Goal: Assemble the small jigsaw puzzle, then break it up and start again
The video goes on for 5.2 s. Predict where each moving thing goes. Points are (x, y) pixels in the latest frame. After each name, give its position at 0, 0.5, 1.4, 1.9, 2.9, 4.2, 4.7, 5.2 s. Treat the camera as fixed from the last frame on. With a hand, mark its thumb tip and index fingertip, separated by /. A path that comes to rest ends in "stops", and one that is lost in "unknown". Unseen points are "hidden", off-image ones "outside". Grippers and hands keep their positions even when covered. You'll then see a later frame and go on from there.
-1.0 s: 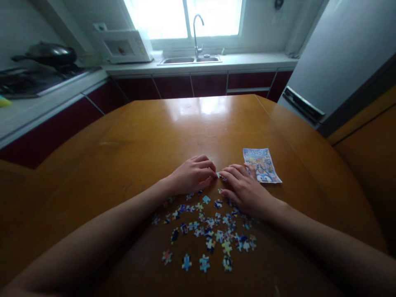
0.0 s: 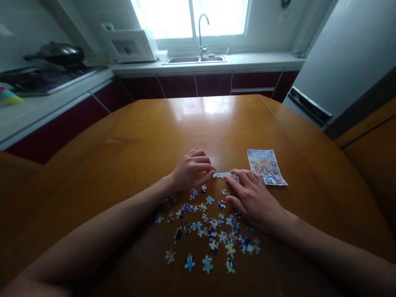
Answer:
pale patterned puzzle piece: hidden hidden hidden hidden hidden (184, 169) (186, 169) (195, 176)
left hand: (214, 172)/(215, 173) (218, 182)/(222, 180) (209, 167)/(218, 170) (207, 171)/(220, 171) (203, 158)/(214, 159) (189, 163)/(191, 162) (181, 171)/(182, 170) (198, 170)/(197, 169)
right hand: (227, 195)/(225, 178) (225, 199)/(223, 178) (228, 189)/(227, 173) (227, 190)/(228, 173) (257, 168)/(256, 163) (243, 186)/(235, 187) stops

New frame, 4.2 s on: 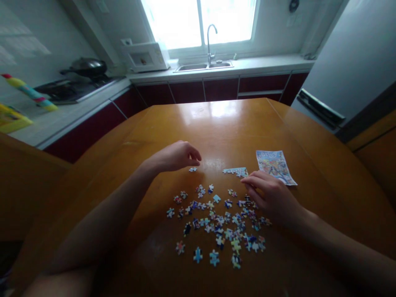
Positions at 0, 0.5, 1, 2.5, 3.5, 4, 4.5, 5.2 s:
pale patterned puzzle piece: (193, 169) (194, 169) (203, 176) (231, 173) stops
left hand: (198, 163)/(199, 163) (190, 171)/(191, 170) (206, 170)/(205, 169) (232, 175)/(232, 176) (230, 174)/(236, 174) (221, 174)/(234, 175) (216, 162)/(225, 161) (211, 157)/(220, 158)
right hand: (249, 186)/(241, 187) (247, 188)/(241, 189) (248, 188)/(241, 189) (250, 171)/(247, 174) (249, 173)/(245, 176) (251, 174)/(243, 175) (250, 176)/(241, 174) (244, 180)/(237, 173)

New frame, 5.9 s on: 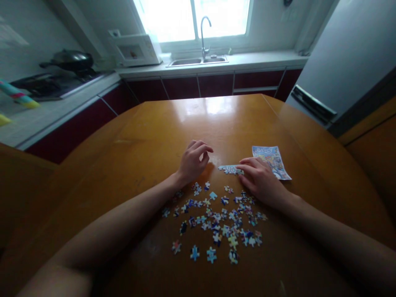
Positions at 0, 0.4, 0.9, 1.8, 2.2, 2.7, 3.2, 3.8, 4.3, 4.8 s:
light blue edge puzzle piece: (213, 196) (213, 196) (213, 195) (216, 168) stops
left hand: (207, 153)/(212, 154) (217, 169)/(220, 171) (213, 194)/(215, 197) (216, 167)/(216, 168) (216, 167)/(217, 169) (208, 161)/(215, 162) (215, 168)/(222, 168) (208, 163)/(217, 165) (209, 166)/(222, 167) (208, 164)/(221, 164)
right hand: (242, 175)/(236, 170) (244, 173)/(238, 170) (244, 174)/(237, 170) (244, 173)/(238, 171) (244, 174)/(236, 172) (244, 173)/(236, 171) (246, 170)/(240, 170) (252, 168)/(245, 162) (237, 183)/(234, 171) (238, 180)/(235, 167)

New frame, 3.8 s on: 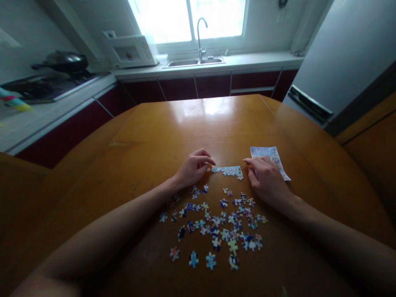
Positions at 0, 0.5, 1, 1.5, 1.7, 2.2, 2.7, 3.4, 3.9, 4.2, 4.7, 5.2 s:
blue and white puzzle piece: (163, 217) (163, 217) (163, 217) (163, 217) (163, 217) (163, 217) (163, 217) (163, 217) (166, 218) (181, 203) (220, 170) (219, 171)
left hand: (206, 165)/(216, 167) (207, 168)/(221, 170) (207, 166)/(220, 166) (204, 162)/(213, 162) (204, 162)/(214, 163) (203, 162)/(213, 163) (202, 160)/(212, 160) (188, 175)/(190, 173) (163, 221)/(165, 219) (180, 201)/(179, 202) (221, 169)/(223, 170) (220, 170)/(220, 172)
right hand: (251, 169)/(243, 163) (236, 185)/(233, 173) (237, 182)/(233, 168) (249, 171)/(242, 170) (246, 180)/(243, 184) (249, 183)/(250, 190) stops

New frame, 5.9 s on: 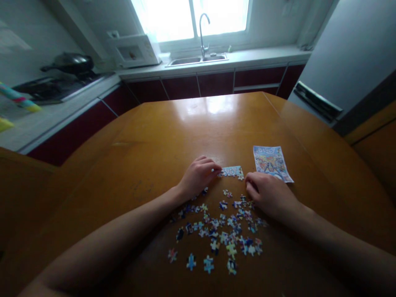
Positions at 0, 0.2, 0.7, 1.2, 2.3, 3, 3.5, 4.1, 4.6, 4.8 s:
left hand: (221, 171)/(222, 172) (221, 171)/(220, 172) (216, 167)/(223, 167) (222, 179)/(221, 173) (212, 170)/(219, 172) (212, 171)/(223, 175) (212, 172)/(221, 174) (198, 158)/(208, 159) (188, 155)/(196, 154) (178, 172)/(185, 169)
right hand: (249, 183)/(250, 190) (249, 183)/(250, 190) (249, 183)/(251, 190) (249, 183)/(250, 190) (245, 182)/(235, 179) (243, 178)/(236, 173) (245, 178)/(237, 173) (254, 170)/(245, 165) (254, 171)/(245, 168) (251, 173)/(243, 169)

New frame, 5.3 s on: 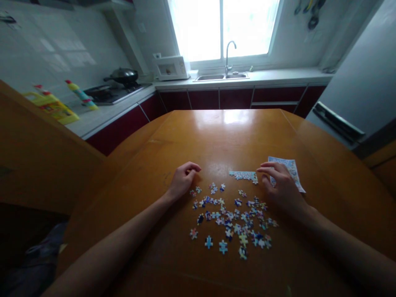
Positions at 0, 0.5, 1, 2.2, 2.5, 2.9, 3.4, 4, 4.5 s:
left hand: (195, 170)/(200, 171) (196, 170)/(200, 170) (196, 170)/(201, 171) (195, 177)/(200, 179) (195, 178)/(200, 181) (195, 180)/(200, 182) (195, 180)/(200, 181) (197, 180)/(201, 182) (205, 183)/(211, 179)
right hand: (263, 176)/(257, 173) (264, 176)/(257, 172) (266, 175)/(259, 171) (265, 180)/(258, 176) (266, 180)/(258, 176) (266, 180)/(259, 176) (265, 181)/(257, 177) (268, 177)/(260, 174) (274, 185)/(263, 186)

